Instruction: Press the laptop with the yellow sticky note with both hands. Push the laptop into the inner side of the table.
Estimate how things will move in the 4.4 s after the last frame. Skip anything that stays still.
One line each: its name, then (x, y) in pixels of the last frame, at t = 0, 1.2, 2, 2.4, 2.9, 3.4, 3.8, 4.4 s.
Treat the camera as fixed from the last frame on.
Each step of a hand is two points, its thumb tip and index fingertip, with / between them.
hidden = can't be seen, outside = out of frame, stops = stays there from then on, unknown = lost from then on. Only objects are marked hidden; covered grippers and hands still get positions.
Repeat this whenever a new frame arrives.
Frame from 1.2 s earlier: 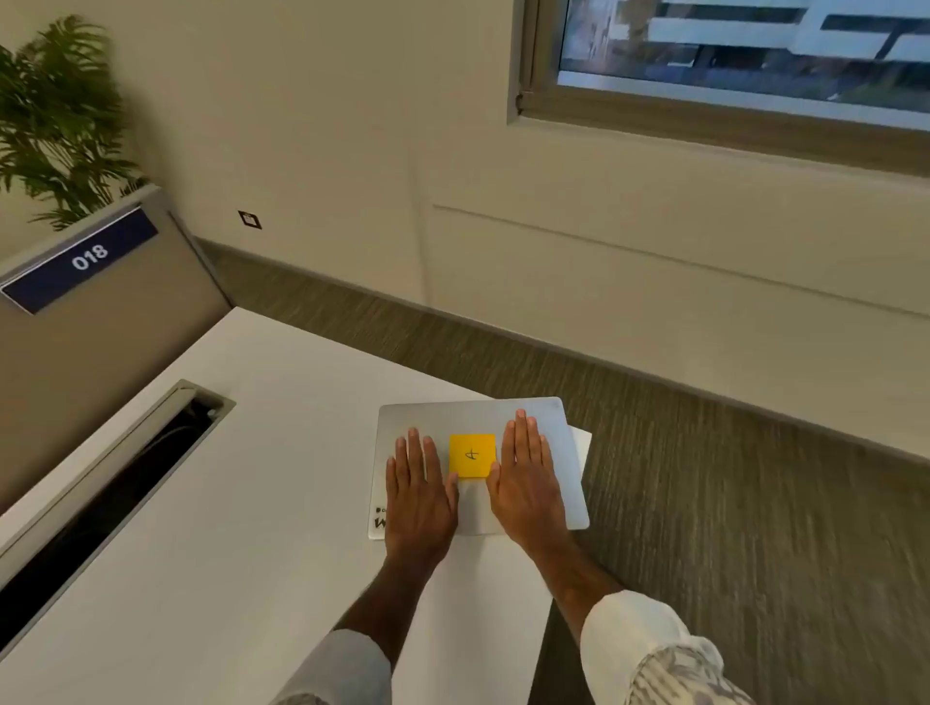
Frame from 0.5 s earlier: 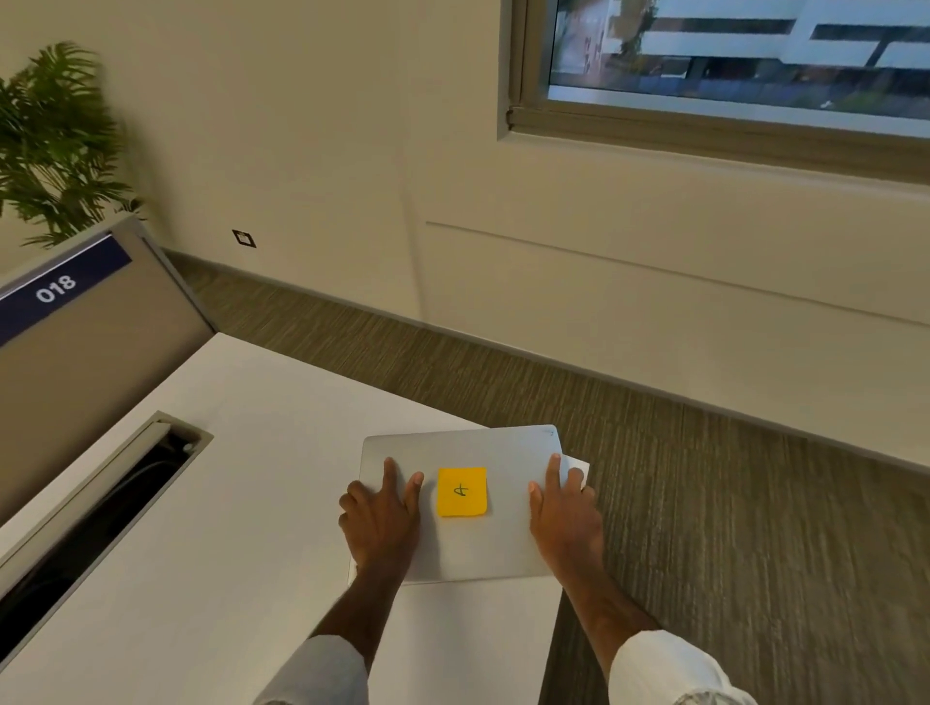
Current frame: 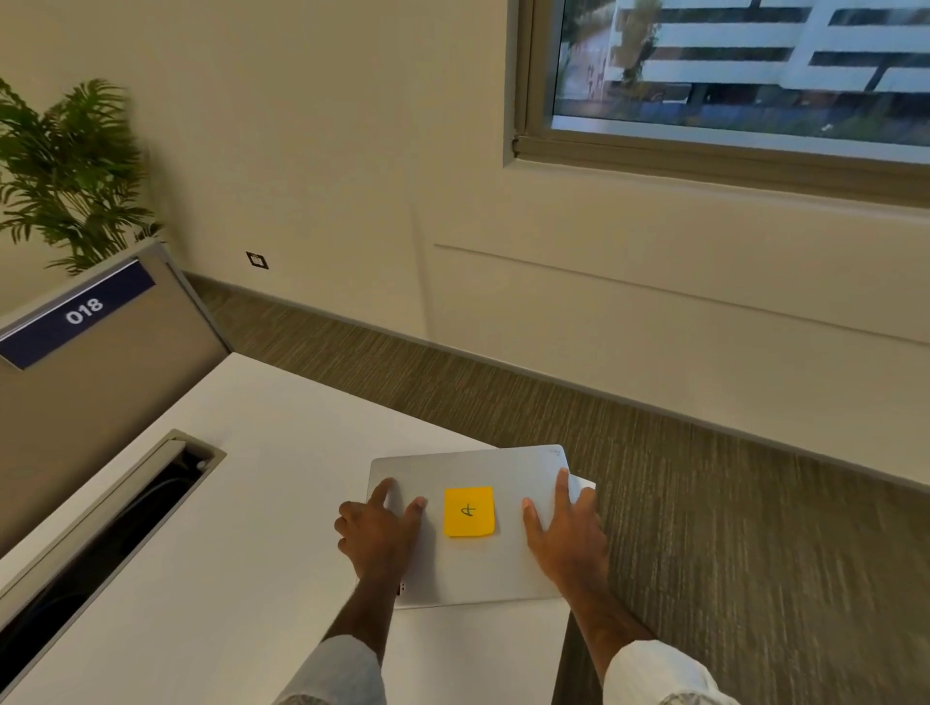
silver laptop with yellow sticky note: (471, 522) (438, 537) (273, 638) outside outside outside outside outside
left hand: (424, 498)/(391, 485) (381, 512)/(341, 484) (198, 627)/(139, 603) outside outside outside outside outside
right hand: (528, 502)/(568, 471) (498, 507)/(538, 468) (338, 590)/(387, 518) (231, 671)/(292, 577) outside/(171, 701) outside outside outside

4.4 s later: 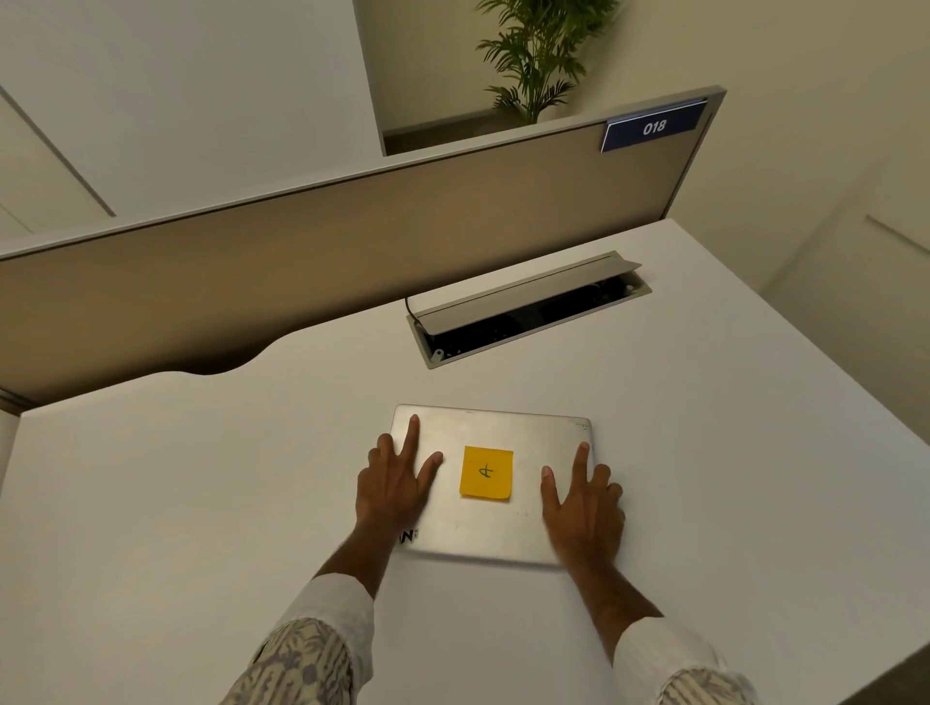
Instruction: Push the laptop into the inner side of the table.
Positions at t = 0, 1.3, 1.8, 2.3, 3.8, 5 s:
silver laptop with yellow sticky note: (488, 483) (489, 483) (489, 483) (490, 480) (452, 494) (451, 498)
left hand: (435, 456)/(407, 415) (447, 471)/(414, 419) (447, 463)/(410, 426) (445, 452)/(402, 420) (405, 492)/(340, 467) (402, 496)/(338, 471)
right hand: (550, 474)/(589, 454) (557, 471)/(590, 445) (552, 474)/(584, 447) (550, 467)/(583, 439) (501, 452)/(520, 408) (498, 459)/(517, 415)

